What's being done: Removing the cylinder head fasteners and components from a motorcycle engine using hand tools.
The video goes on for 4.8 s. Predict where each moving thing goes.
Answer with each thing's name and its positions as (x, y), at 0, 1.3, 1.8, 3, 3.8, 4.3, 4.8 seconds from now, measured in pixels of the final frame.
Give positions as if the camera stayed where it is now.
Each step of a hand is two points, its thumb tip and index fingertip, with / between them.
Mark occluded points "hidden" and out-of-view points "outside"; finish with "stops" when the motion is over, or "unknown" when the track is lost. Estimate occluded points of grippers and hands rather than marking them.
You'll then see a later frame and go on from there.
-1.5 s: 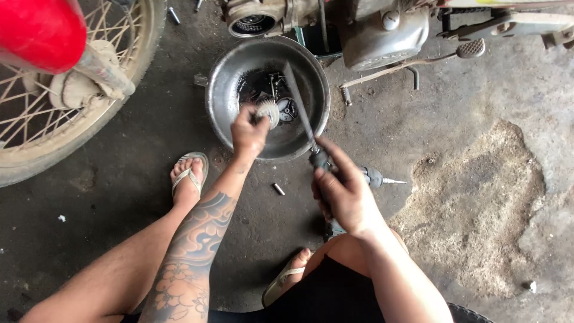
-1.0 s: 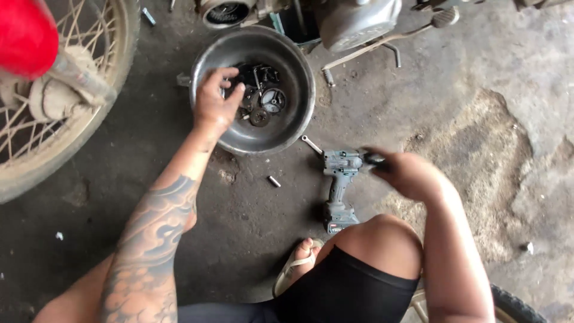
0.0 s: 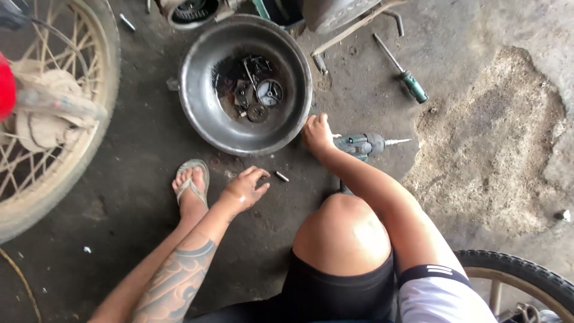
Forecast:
silver combination wrench: hidden (238, 39) (243, 34) (242, 40) (241, 37) (244, 31) (253, 19)
left hand: (266, 185)/(268, 177) (230, 21)/(252, 31) (236, 19)/(256, 29) (239, 28)/(253, 31) (241, 32)/(259, 32) (239, 23)/(257, 24) (245, 10)/(274, 19)
right hand: (305, 132)/(313, 126) (238, 60)/(239, 58) (248, 62)/(252, 65) (253, 76)/(247, 64) (246, 64)/(243, 50) (254, 53)/(251, 47) (241, 11)/(237, 3)

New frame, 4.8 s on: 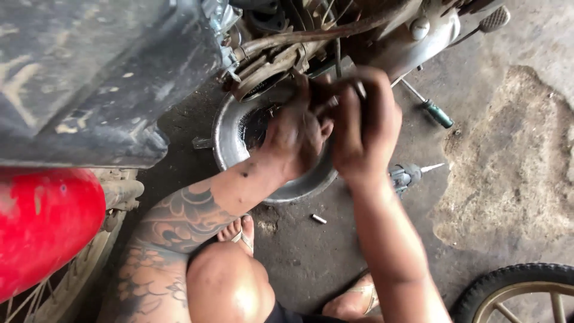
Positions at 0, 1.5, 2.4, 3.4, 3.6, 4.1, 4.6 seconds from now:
silver combination wrench: (330, 86) (296, 107) (305, 110) (322, 100) (307, 109) (297, 110) (314, 108)
left hand: (305, 73)/(331, 77) (288, 86)/(307, 78) (292, 91)/(309, 92) (299, 87)/(319, 78) (293, 91)/(310, 85) (288, 86)/(304, 80) (294, 85)/(313, 85)
right hand: (348, 89)/(339, 80) (298, 146)/(299, 137) (310, 146)/(318, 144) (348, 124)/(346, 127) (317, 142)/(324, 142) (298, 137)/(307, 137) (335, 137)/(342, 141)

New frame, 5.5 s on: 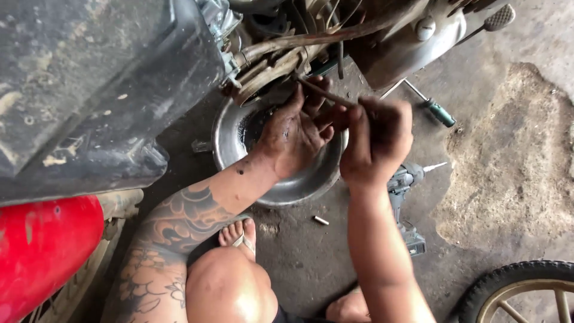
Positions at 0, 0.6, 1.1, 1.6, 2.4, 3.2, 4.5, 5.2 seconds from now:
silver combination wrench: (330, 95) (304, 114) (304, 113) (308, 118) (313, 113) (323, 103) (302, 114) (309, 115)
left hand: (297, 84)/(317, 80) (289, 94)/(306, 92) (290, 89)/(308, 86) (291, 95)/(309, 92) (292, 90)/(310, 88) (291, 85)/(310, 80) (290, 94)/(303, 87) (294, 99)/(310, 97)
right hand: (354, 107)/(363, 102) (309, 146)/(318, 147) (307, 136)/(317, 139) (312, 150)/(321, 149) (331, 134)/(323, 145) (346, 118)/(349, 120) (302, 139)/(310, 134) (325, 148)/(331, 146)

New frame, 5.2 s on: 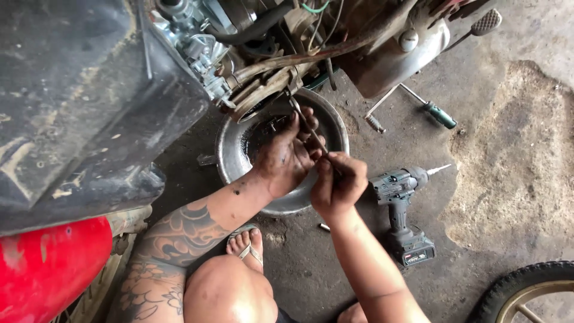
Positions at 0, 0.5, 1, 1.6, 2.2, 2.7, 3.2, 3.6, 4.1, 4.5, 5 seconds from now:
silver combination wrench: (310, 128) (302, 126) (322, 127) (306, 127) (305, 130) (301, 130) (316, 129) (305, 130) (312, 133) (305, 130) (321, 127)
right hand: (327, 160)/(333, 159) (310, 151)/(316, 148) (337, 141)/(345, 140) (312, 150)/(318, 148) (315, 162)/(321, 159) (300, 153)/(307, 152) (334, 156)/(338, 151) (312, 157)/(311, 145) (326, 167)/(326, 153) (317, 161)/(318, 145) (336, 144)/(333, 134)

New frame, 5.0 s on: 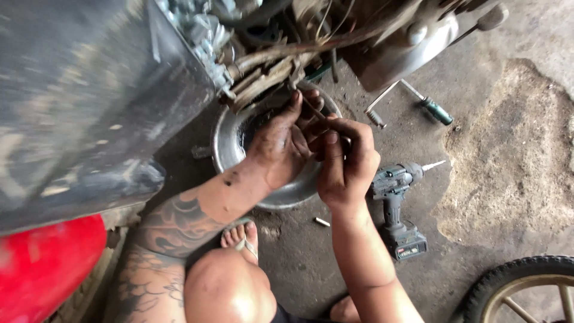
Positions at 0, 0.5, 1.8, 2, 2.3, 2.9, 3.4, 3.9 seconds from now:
silver combination wrench: (318, 113) (303, 116) (299, 113) (295, 114) (297, 115) (319, 77) (352, 145) hidden
left hand: (299, 94)/(319, 94) (290, 96)/(308, 94) (285, 96)/(306, 93) (285, 96)/(306, 97) (284, 97)/(307, 96) (294, 98)/(306, 90) (288, 114)/(282, 82) (282, 124)/(281, 83)
right hand: (334, 131)/(331, 121) (315, 146)/(318, 136) (314, 143)/(318, 133) (298, 139)/(304, 131) (304, 140)/(311, 131) (323, 73)/(329, 57) (353, 139)/(338, 140) (282, 117)/(285, 83)

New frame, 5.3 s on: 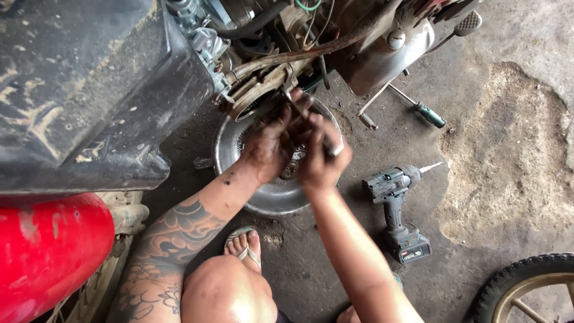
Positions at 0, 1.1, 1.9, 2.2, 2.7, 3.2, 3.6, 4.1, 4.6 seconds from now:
silver combination wrench: (310, 121) (338, 105) (316, 103) (318, 120) (305, 126) (301, 125) (316, 128) (303, 125) (306, 128)
left hand: (284, 106)/(295, 91) (291, 105)/(307, 95) (287, 101)/(301, 90) stops
right hand: (315, 131)/(310, 119) (351, 106)/(346, 97) (305, 95)/(308, 96) (312, 119)/(321, 119) (299, 129)/(309, 134) (294, 124)/(302, 128) (306, 121)/(316, 126) (299, 123)/(306, 128) (301, 127)/(311, 132)

